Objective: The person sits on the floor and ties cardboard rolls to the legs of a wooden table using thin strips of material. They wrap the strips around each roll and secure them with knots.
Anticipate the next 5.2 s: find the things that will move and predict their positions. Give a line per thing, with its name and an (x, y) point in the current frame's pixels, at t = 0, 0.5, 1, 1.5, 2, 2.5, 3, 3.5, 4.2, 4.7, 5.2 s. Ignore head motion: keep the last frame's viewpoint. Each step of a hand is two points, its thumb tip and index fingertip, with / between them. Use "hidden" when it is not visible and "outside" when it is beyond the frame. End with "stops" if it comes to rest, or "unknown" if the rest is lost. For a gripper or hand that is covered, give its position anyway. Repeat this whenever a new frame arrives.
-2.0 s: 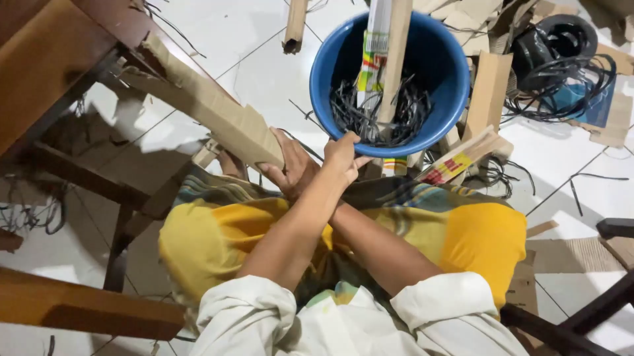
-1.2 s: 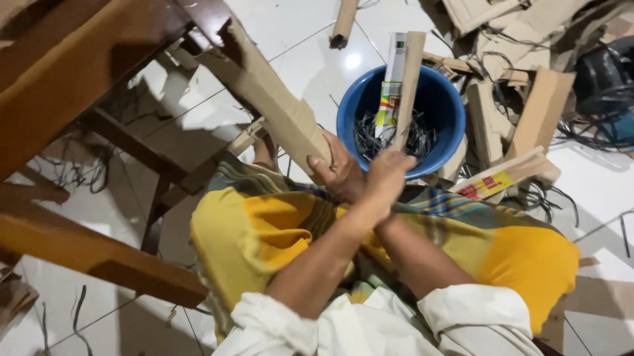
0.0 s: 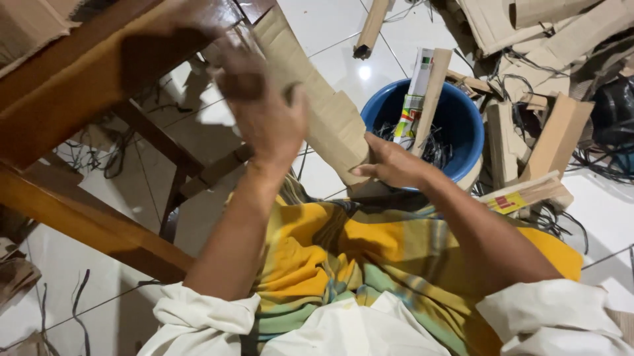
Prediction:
creased brown cardboard wrap: (315, 104) (323, 112) (312, 102) (295, 79) (304, 95) (304, 98) (302, 85) (307, 101) (307, 93) (303, 97) (302, 99)
left hand: (291, 77)/(250, 32) (329, 106)/(323, 100) (276, 93)/(263, 93) (323, 62)/(298, 72) (309, 45)/(240, 41) (278, 57)/(245, 45) (317, 70)/(278, 71) (303, 49)/(254, 50) (311, 55)/(249, 52) (312, 57)/(267, 45) (289, 68)/(269, 63)
right hand: (355, 173)/(352, 147) (375, 115)/(385, 72) (331, 115)/(344, 78) (312, 120)/(317, 74) (311, 119)/(313, 96) (308, 136)/(318, 90) (309, 149)/(330, 104) (306, 146)/(327, 108) (308, 143)/(329, 91) stops

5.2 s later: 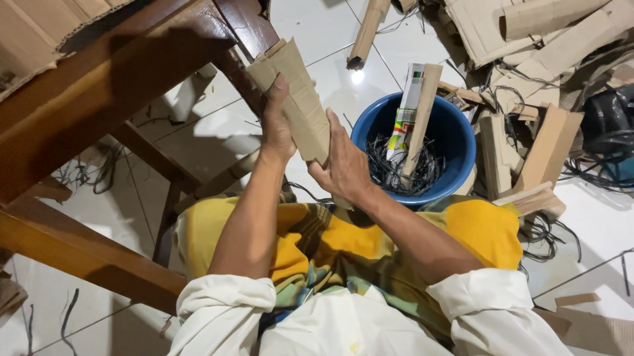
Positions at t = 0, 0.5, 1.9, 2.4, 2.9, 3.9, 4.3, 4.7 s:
creased brown cardboard wrap: (302, 114) (301, 103) (288, 83) (293, 92) (293, 93) (293, 91) (287, 82) (314, 120)
left hand: (289, 83)/(268, 77) (281, 82)/(309, 68) (314, 70)/(229, 59) (265, 56)/(287, 35) (230, 55)/(289, 59) (290, 75)/(226, 68) (306, 88)/(259, 53) (310, 81)/(281, 48)
right hand: (312, 160)/(329, 109) (296, 124)/(324, 81) (297, 128)/(321, 114) (290, 125)/(318, 114) (293, 129)/(319, 112) (297, 132)/(319, 111) (300, 130)/(317, 108) (330, 134)/(326, 115)

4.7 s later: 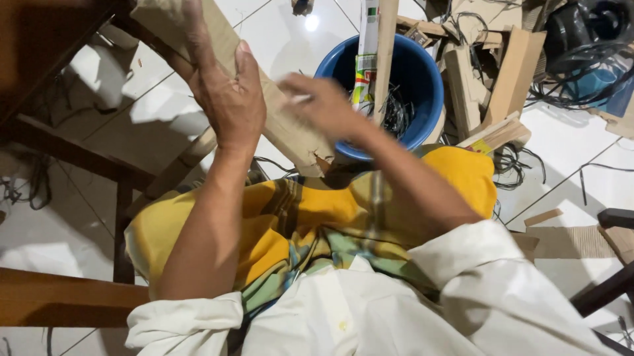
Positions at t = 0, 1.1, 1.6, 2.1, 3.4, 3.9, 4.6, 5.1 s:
thin black tying strip: hidden (378, 130) (405, 25) (266, 87) (245, 76) (249, 79) (242, 78) (243, 73)
left hand: (241, 44)/(185, 5) (243, 44)/(191, 4) (249, 46)/(192, 5) (208, 50)/(203, 0) (151, 29)/(170, 37) (161, 16)/(177, 28) (185, 55)/(192, 69) (187, 52)/(185, 63)
right hand: (280, 106)/(272, 83) (383, 132)/(390, 123) (424, 36)/(423, 41) (285, 95)/(266, 88) outside/(253, 27) (211, 19)/(224, 39) (207, 17)/(226, 50) (229, 8)/(233, 44)

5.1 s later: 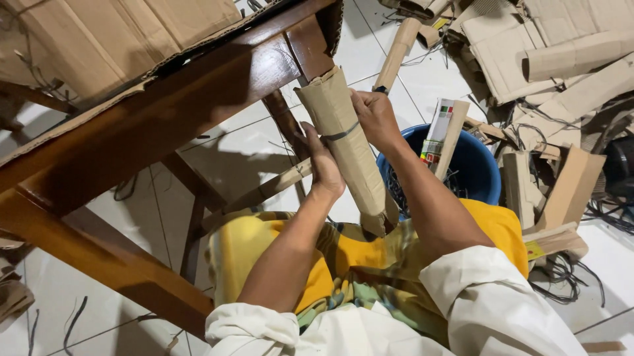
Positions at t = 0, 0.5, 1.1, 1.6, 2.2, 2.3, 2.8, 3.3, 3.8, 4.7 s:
creased brown cardboard wrap: (348, 152) (348, 153) (351, 152) (352, 150) (352, 152) (351, 153) (352, 152) (353, 154) (357, 158) (363, 160)
thin black tying strip: (342, 133) (345, 131) (334, 111) (336, 106) (334, 111) (333, 111) (337, 113) (341, 106) (332, 108) (359, 94)
left hand: (315, 112)/(300, 118) (306, 119)/(299, 126) (301, 115)/(305, 103) (313, 94)/(328, 98) (311, 99)/(324, 101) (312, 101)/(324, 103) (306, 105)/(318, 107) (315, 105)/(329, 106) (315, 110)/(332, 110) (361, 103)/(360, 94)
right hand: (346, 89)/(339, 112) (385, 68)/(388, 115) (356, 80)/(356, 99) (349, 80)/(348, 97) (341, 97)/(328, 93) (340, 92)/(329, 88) (338, 98)/(329, 95) (382, 73)/(381, 93) (351, 91)/(352, 111) (368, 98)/(363, 95)

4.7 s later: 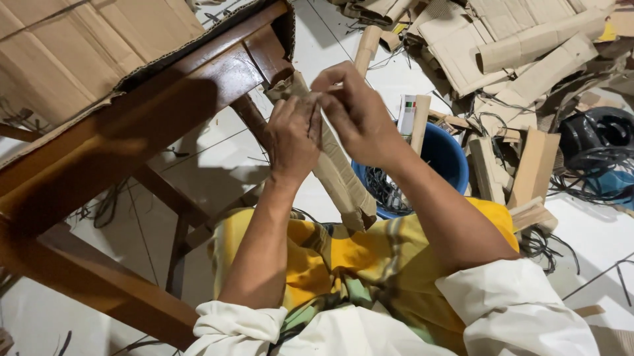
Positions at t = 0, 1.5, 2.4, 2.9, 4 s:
thin black tying strip: (317, 97) (298, 97) (304, 109) stops
left hand: (322, 106)/(321, 98) (308, 101)/(306, 117) (298, 109)/(307, 106) (295, 111)/(306, 107) (298, 101)/(299, 110)
right hand: (322, 99)/(317, 96) (317, 107)/(314, 99) (320, 110)/(325, 108) stops

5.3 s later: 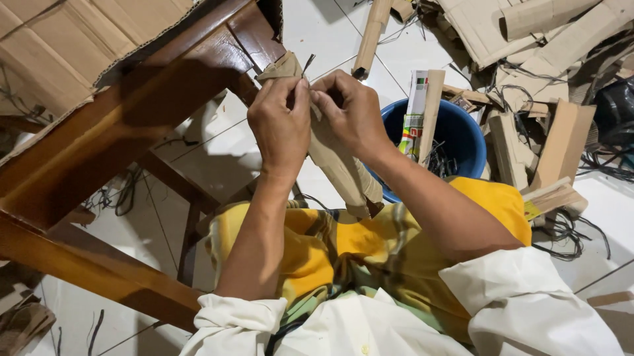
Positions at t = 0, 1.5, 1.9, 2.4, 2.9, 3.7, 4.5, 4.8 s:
creased brown cardboard wrap: (329, 146) (329, 146) (329, 146) (329, 146) (329, 146) (312, 125) (318, 130) (318, 130)
thin black tying strip: (306, 75) (305, 85) (305, 86) (305, 88) (296, 95) (302, 92) stops
thin black tying strip: hidden hidden hidden hidden hidden hidden (400, 178) (417, 141)
left hand: (302, 83)/(305, 79) (304, 97)/(276, 70) (301, 98)/(275, 71) (299, 98)/(276, 76) (270, 120)/(259, 112) (344, 135)/(289, 121) (347, 138)/(309, 123) (344, 138)/(303, 118)
right hand: (313, 94)/(314, 91) (311, 75)/(308, 92) (307, 74)/(303, 93) (307, 74)/(303, 91) (317, 70)/(315, 89) (331, 180)/(342, 133) (403, 175)/(404, 176) (425, 127)/(421, 135)

